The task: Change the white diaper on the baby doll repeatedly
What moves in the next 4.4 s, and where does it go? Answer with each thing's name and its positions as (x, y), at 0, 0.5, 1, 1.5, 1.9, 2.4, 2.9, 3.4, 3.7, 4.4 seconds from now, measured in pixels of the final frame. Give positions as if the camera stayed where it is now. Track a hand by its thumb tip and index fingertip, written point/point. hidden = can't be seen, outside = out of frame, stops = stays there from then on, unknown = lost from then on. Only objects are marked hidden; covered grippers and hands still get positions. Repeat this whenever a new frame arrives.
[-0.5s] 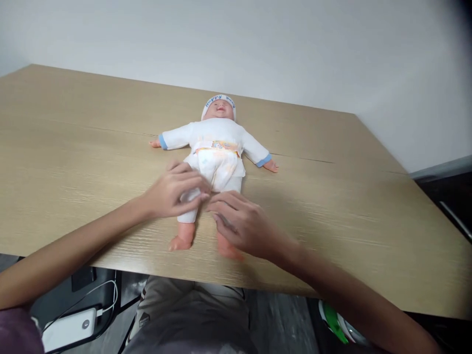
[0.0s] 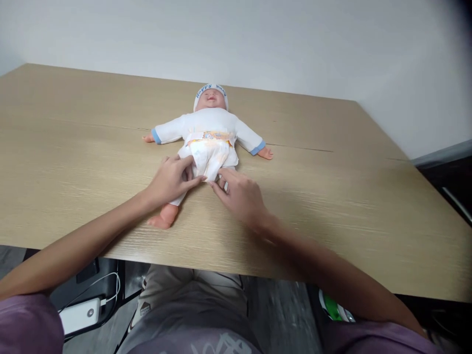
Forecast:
left hand: (207, 177)/(191, 177) (203, 176)/(194, 176) (203, 176)/(189, 169) (202, 175)/(192, 166) (203, 173)/(194, 175) (203, 174)/(195, 177) (202, 169)/(199, 171) (196, 169)/(187, 162) (179, 157)/(169, 146) (191, 136)/(177, 132)
right hand: (211, 183)/(216, 187) (209, 187)/(210, 182) (214, 182)/(223, 171) (219, 176)/(225, 177) (216, 180)/(219, 181) (219, 178)/(221, 180) (219, 178)/(222, 181) (225, 183)/(225, 179) (251, 168)/(252, 160) (239, 140)/(241, 142)

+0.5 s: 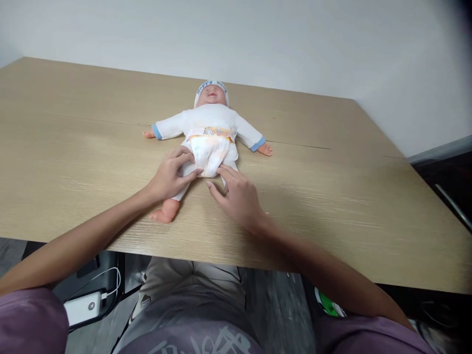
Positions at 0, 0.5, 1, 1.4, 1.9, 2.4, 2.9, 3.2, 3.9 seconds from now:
left hand: (203, 171)/(194, 171) (204, 171)/(189, 164) (202, 170)/(192, 162) (203, 168)/(195, 170) (203, 169)/(195, 172) (202, 163)/(199, 167) (197, 164)/(187, 158) (179, 152)/(169, 141) (191, 131)/(177, 128)
right hand: (209, 182)/(210, 177) (214, 177)/(223, 166) (219, 171)/(225, 172) (216, 175)/(218, 176) (219, 173)/(221, 175) (219, 173)/(222, 177) (225, 178)/(225, 174) (251, 163)/(252, 156) (239, 136)/(240, 138)

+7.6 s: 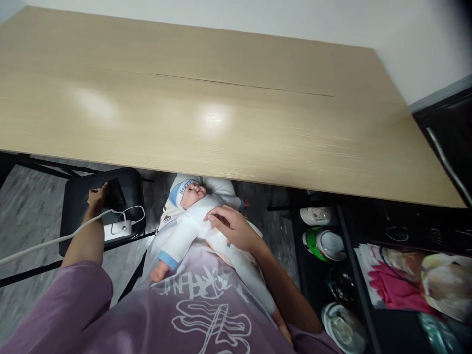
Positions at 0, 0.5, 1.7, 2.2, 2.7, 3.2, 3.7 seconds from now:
white diaper with orange print: (232, 239) (234, 239) (236, 240) (239, 238) stops
right hand: (209, 217)/(205, 223) (211, 217)/(205, 222) (219, 212)/(213, 219) (260, 218)/(252, 218) (245, 214)/(244, 210) (243, 204)/(245, 208) (233, 215)/(222, 210)

